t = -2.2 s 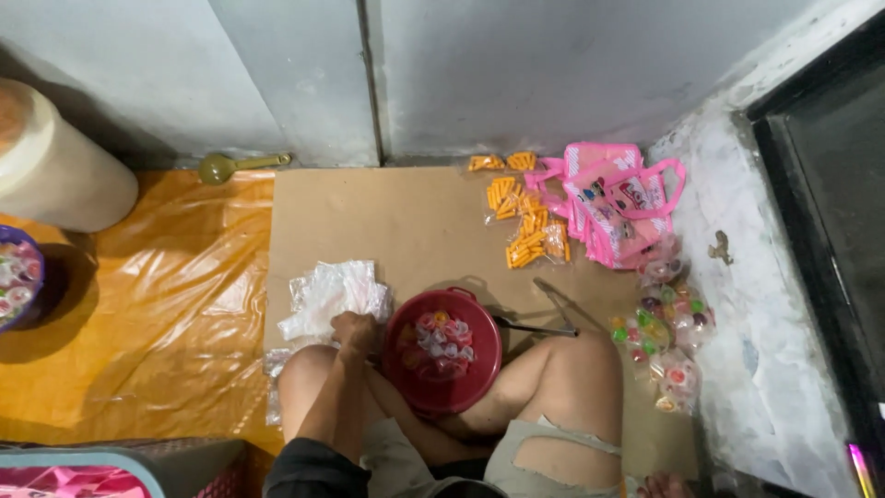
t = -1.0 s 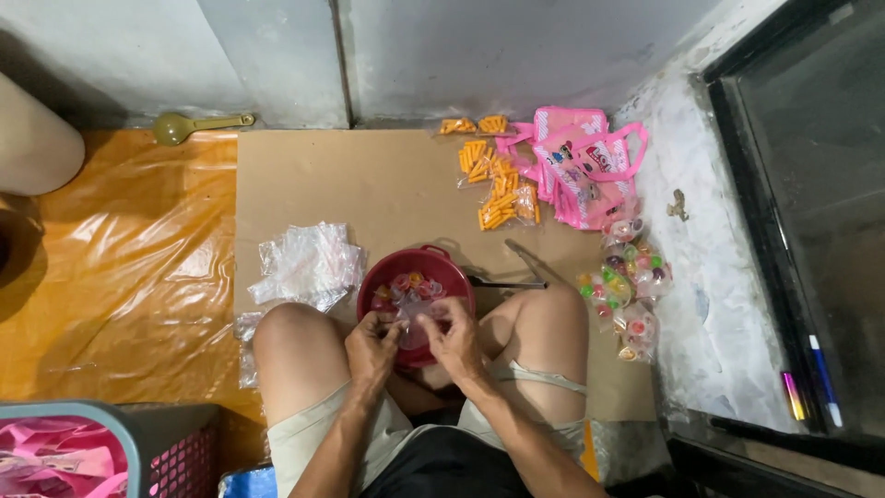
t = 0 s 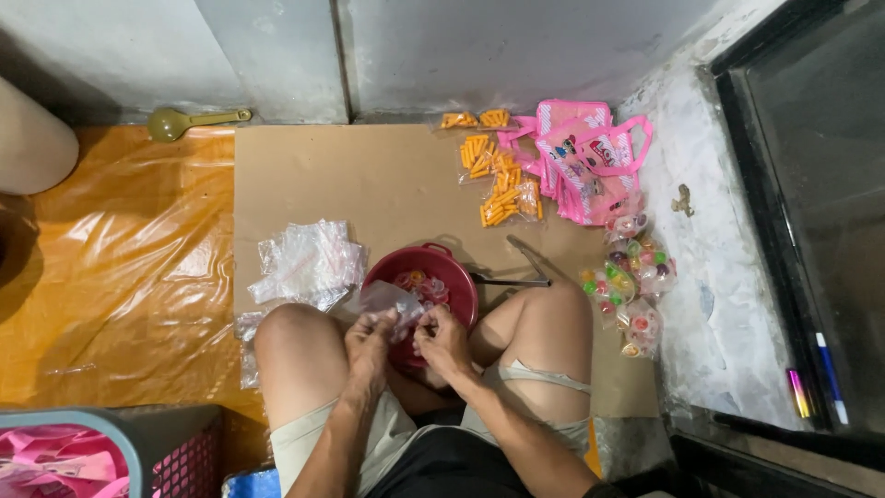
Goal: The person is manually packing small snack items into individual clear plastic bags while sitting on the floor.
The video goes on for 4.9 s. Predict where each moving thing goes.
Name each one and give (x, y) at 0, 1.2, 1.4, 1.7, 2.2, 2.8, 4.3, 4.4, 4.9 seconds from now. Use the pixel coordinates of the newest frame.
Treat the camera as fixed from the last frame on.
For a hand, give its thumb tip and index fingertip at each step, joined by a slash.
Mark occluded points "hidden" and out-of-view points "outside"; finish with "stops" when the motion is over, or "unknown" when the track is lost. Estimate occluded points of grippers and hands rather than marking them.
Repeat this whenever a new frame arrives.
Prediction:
red jelly cup: hidden (423, 303) (418, 312) (415, 315) (414, 311) (412, 320) hidden hidden hidden
pink jelly cup: hidden hidden hidden hidden hidden hidden (430, 302) (433, 291) (407, 310)
left hand: (396, 311)/(393, 315) (393, 294)/(387, 304) (393, 296)/(387, 307) (403, 303)/(397, 311) (396, 309)/(403, 305) (421, 320)/(409, 306) (381, 295)/(370, 288) stops
right hand: (418, 326)/(419, 322) (417, 315)/(426, 298) (408, 327)/(418, 302) (403, 327)/(413, 306) (409, 322)/(412, 305) (411, 318)/(414, 305) (429, 298)/(432, 292) (433, 287)/(434, 282) (409, 305)/(405, 305)

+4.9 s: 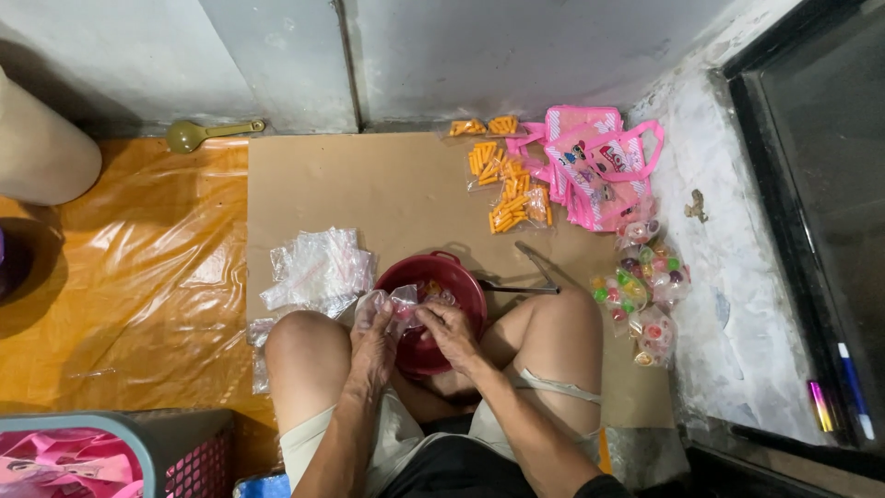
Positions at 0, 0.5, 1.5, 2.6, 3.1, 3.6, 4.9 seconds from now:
red jelly cup: hidden (392, 303) (375, 300) (368, 310) (376, 308) (380, 305) (369, 307)
pink jelly cup: (412, 314) (404, 314) (391, 310) hidden hidden hidden hidden
pale jelly cup: hidden hidden hidden hidden (423, 314) (413, 313) (392, 313)
left hand: (392, 297)/(379, 289) (407, 305)/(399, 309) (399, 296)/(392, 293) (401, 308)/(380, 307) (409, 299)/(391, 301) (412, 301)/(394, 299) (390, 297)/(379, 300)
right hand: (414, 309)/(410, 309) (404, 325)/(397, 320) (406, 324)/(402, 316) (444, 334)/(446, 332) (421, 313)/(422, 300) (414, 315)/(418, 310) (425, 343)/(422, 336)

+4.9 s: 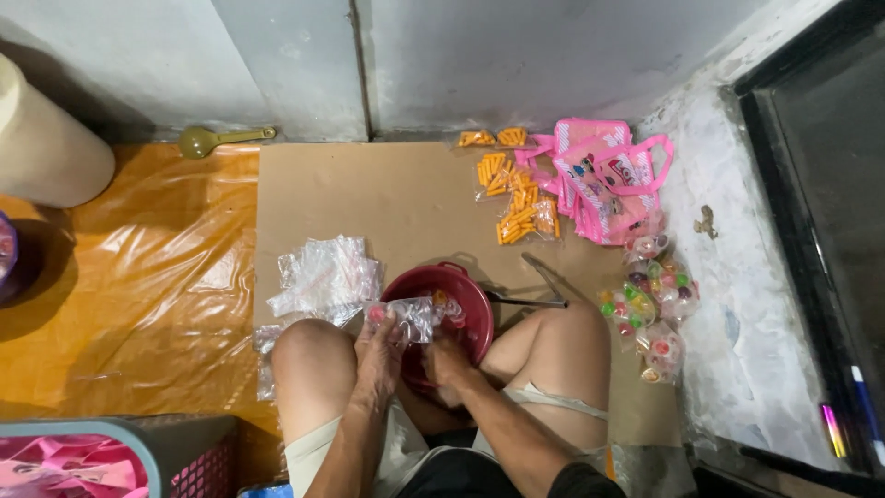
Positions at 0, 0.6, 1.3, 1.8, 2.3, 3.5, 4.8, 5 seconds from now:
clear plastic zip bag: (402, 320) (400, 317) (398, 317) (401, 319) (398, 317) (424, 332) stops
pale jelly cup: hidden (442, 320) (436, 313) (422, 321) (409, 322) hidden hidden hidden
left hand: (397, 305)/(386, 308) (407, 308)/(387, 306) (392, 309)/(387, 305) (400, 313)/(393, 302) (397, 306)/(388, 304) (417, 313)/(417, 314) stops
right hand: (430, 350)/(427, 344) (440, 313)/(442, 310) (439, 309)/(443, 310) (425, 317)/(425, 317) (426, 324)/(421, 318) (440, 314)/(446, 304) (428, 321)/(438, 307) (433, 317)/(443, 306)

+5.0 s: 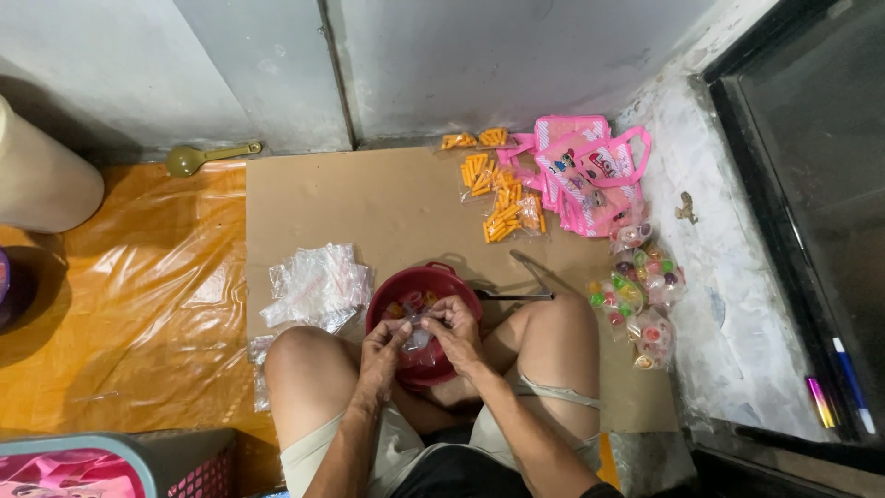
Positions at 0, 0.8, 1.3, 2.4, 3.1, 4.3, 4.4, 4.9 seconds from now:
clear plastic zip bag: (416, 342) (416, 339) (415, 344) (412, 340) (411, 347) (633, 292) stops
left hand: (410, 321)/(411, 322) (407, 319)/(407, 324) (413, 325)/(413, 333) (394, 320)/(399, 326) (390, 320)/(395, 331) (270, 322)/(259, 314) stops
right hand: (424, 320)/(433, 308) (428, 315)/(437, 309) (422, 324)/(431, 312) (426, 321)/(428, 331) (433, 320)/(434, 329) (320, 312)/(312, 308) (324, 316)/(318, 315) (319, 291)/(320, 293)

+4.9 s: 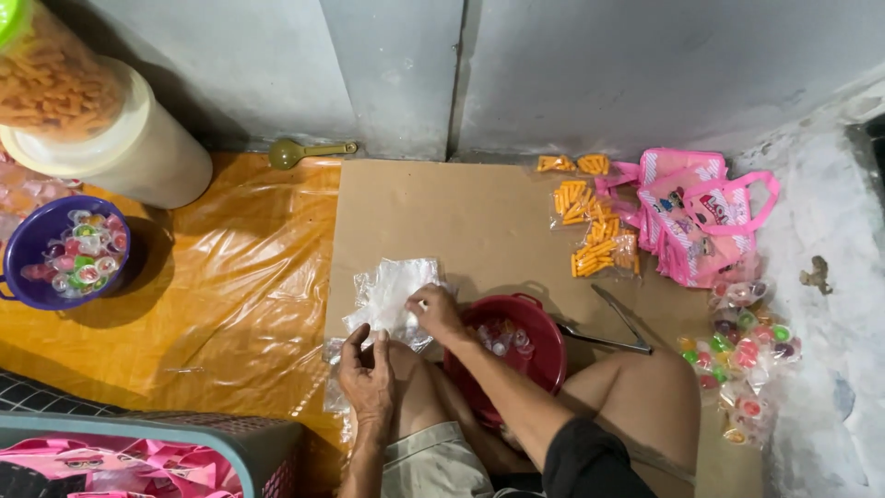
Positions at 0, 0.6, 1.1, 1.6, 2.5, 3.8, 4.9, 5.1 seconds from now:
clear plastic zip bag: (407, 300) (480, 363) (479, 359) (476, 358) (472, 354) (473, 357) stops
left hand: (380, 335)/(365, 324) (485, 370)/(441, 334) (494, 377)/(479, 358) (492, 347)/(476, 354) (492, 356)/(481, 351) (494, 362)/(485, 341) stops
right hand: (412, 305)/(411, 306) (508, 346)/(490, 356) (507, 368)/(507, 361) (478, 383)/(476, 376) (501, 357)/(505, 351) stops

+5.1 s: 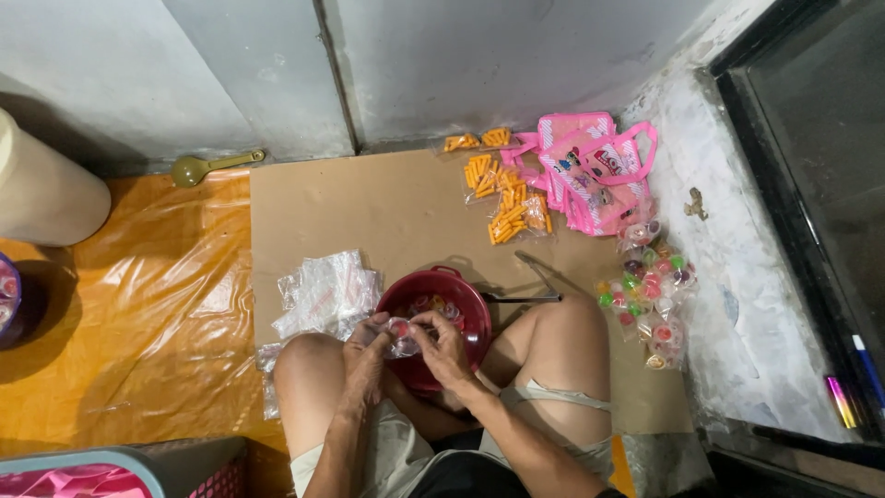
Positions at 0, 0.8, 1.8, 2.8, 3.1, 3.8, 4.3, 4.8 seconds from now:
right hand: (411, 329)/(410, 323) (402, 340)/(408, 335) (408, 344)/(408, 333) (414, 335)/(418, 337) (420, 321)/(411, 318) (431, 344)/(430, 340) (424, 311)/(428, 310) (414, 327)/(414, 316)

